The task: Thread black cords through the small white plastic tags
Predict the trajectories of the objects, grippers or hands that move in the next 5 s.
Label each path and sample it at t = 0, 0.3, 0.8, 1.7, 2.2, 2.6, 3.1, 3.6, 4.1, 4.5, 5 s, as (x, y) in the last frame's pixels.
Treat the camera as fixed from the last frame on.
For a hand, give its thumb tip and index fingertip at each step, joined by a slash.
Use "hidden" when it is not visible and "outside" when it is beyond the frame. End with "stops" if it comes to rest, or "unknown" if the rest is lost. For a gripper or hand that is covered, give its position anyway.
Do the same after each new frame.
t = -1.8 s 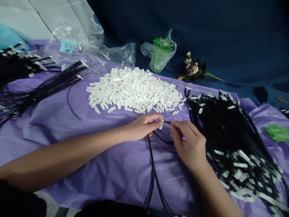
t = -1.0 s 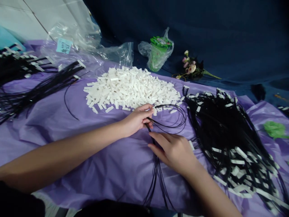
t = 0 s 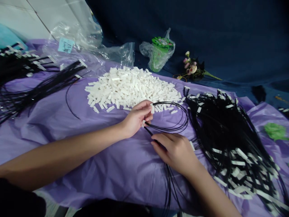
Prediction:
bundle of black cords: (163, 130) (162, 131) (162, 132) (162, 137) (161, 138) (162, 138) (161, 138) (160, 138) (160, 137) (162, 129) (162, 128)
small white plastic tag: (153, 108) (152, 109) (153, 109) (157, 115) (157, 118) (158, 118) (160, 119) (159, 119) (158, 116) (154, 111) (153, 111)
left hand: (155, 108)/(150, 110) (153, 108)/(150, 111) (155, 109)/(151, 112) (159, 114)/(155, 119) (159, 117)/(155, 122) (159, 117)/(155, 122) (162, 118)/(159, 123) (161, 119)/(160, 122) (161, 115)/(158, 118) (159, 111)/(153, 114) (158, 111)/(152, 113)
right hand: (155, 142)/(153, 139) (156, 144)/(152, 140) (161, 148)/(157, 151) (202, 138)/(194, 139) (174, 130)/(171, 131) (174, 130)/(170, 131) (171, 129)/(168, 126) (167, 129)/(165, 127) (170, 130)/(168, 126) (157, 140)/(157, 142) (157, 137)/(153, 135)

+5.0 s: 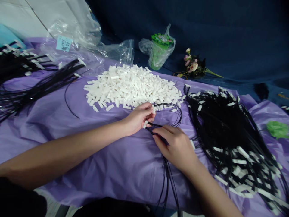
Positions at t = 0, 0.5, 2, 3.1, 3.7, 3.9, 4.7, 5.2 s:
bundle of black cords: (162, 127) (161, 127) (163, 129) (162, 133) (162, 134) (162, 134) (163, 129) (163, 126)
small white plastic tag: (153, 109) (153, 109) (155, 110) (158, 113) (159, 114) (159, 115) (154, 109) (153, 108)
left hand: (157, 109)/(152, 112) (157, 109)/(152, 111) (159, 110)/(152, 112) (161, 112)/(158, 115) (162, 115)/(160, 117) (162, 115)/(159, 118) (158, 108)/(152, 112) (158, 108)/(152, 112)
right hand: (157, 136)/(152, 134) (156, 136)/(151, 135) (177, 124)/(173, 125) (172, 124)/(171, 126) (171, 123)/(169, 124) (170, 123)/(168, 125) (160, 146)/(165, 147) (160, 138)/(158, 141)

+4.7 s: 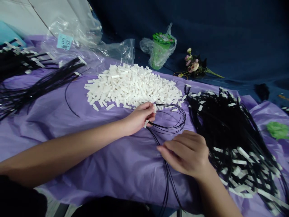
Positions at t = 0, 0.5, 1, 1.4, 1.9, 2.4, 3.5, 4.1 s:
bundle of black cords: (163, 129) (163, 126) (162, 128) (164, 129) (163, 133) (162, 133) (160, 137) (159, 136)
small white plastic tag: (154, 108) (154, 107) (155, 109) (155, 109) (157, 111) (157, 112) (160, 117) (160, 117)
left hand: (158, 108)/(152, 112) (158, 108)/(152, 111) (159, 108)/(153, 111) (160, 109)/(153, 113) (161, 111)/(155, 115) (161, 112)/(156, 116) (162, 117)/(160, 120) (163, 117)/(160, 119)
right hand: (161, 146)/(165, 147) (160, 138)/(158, 141) (174, 125)/(168, 123) (219, 110)/(214, 110) (175, 125)/(171, 125) (174, 126)/(171, 128) (167, 127)/(164, 126) (165, 127)/(162, 126)

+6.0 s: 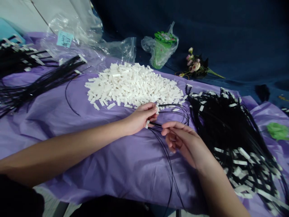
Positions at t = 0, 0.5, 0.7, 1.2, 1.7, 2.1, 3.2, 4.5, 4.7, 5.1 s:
bundle of black cords: (162, 128) (165, 129) (165, 130) (164, 132) (163, 132) (164, 132) (164, 131) (166, 125) (167, 126) (167, 132)
left hand: (162, 109)/(155, 113) (162, 110)/(155, 114) (162, 111)/(155, 114) (162, 112)/(157, 116) (162, 112)/(158, 116) (163, 113)/(159, 117) (160, 109)/(154, 113) (156, 106)/(151, 110) (158, 108)/(152, 111) (162, 112)/(157, 116)
right hand: (170, 127)/(164, 126) (238, 110)/(224, 112) (225, 117)/(213, 117) (174, 125)/(174, 125) (173, 124)/(173, 127) (172, 124)/(172, 128) (178, 132)/(182, 134) (211, 140)/(201, 137) (281, 131)/(243, 136) (179, 133)/(178, 127)

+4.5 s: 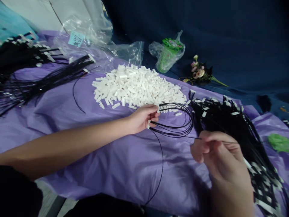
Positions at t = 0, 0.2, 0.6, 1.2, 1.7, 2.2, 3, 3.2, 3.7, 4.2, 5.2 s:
bundle of black cords: (171, 128) (172, 129) (170, 135) (167, 137) (166, 139) (165, 138) (162, 137) (165, 134) (171, 126) (172, 127) (171, 130)
small white plastic tag: (158, 109) (160, 110) (163, 114) (163, 117) (165, 120) (164, 119) (164, 118) (162, 114) (158, 110) (160, 113) (162, 114)
left hand: (161, 109)/(155, 112) (163, 110)/(157, 113) (166, 115)/(161, 119) (166, 116)/(161, 121) (168, 119)/(163, 123) (167, 119)/(164, 123) (167, 118)/(163, 121) (165, 115)/(160, 117) (162, 110)/(156, 113) (165, 112)/(157, 117) (165, 114)/(160, 118)
right hand: (216, 145)/(206, 141) (285, 141)/(247, 143) (183, 136)/(182, 131) (177, 132)/(171, 127) (175, 133)/(173, 130) (172, 132)/(169, 129) (169, 129)/(167, 128) (173, 131)/(172, 127) (167, 143)/(162, 144) (230, 131)/(215, 127) (179, 129)/(179, 131)

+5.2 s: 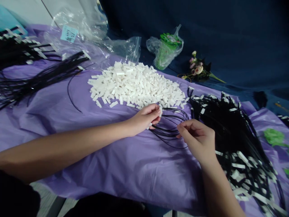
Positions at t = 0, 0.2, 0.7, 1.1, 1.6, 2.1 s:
bundle of black cords: (171, 128) (171, 128) (170, 128) (167, 130) (164, 130) (161, 129)
right hand: (179, 127)/(178, 128) (179, 127)/(178, 129) (178, 125)/(177, 129) (169, 125)/(171, 125) (167, 122)/(168, 123) (166, 121)/(167, 120)

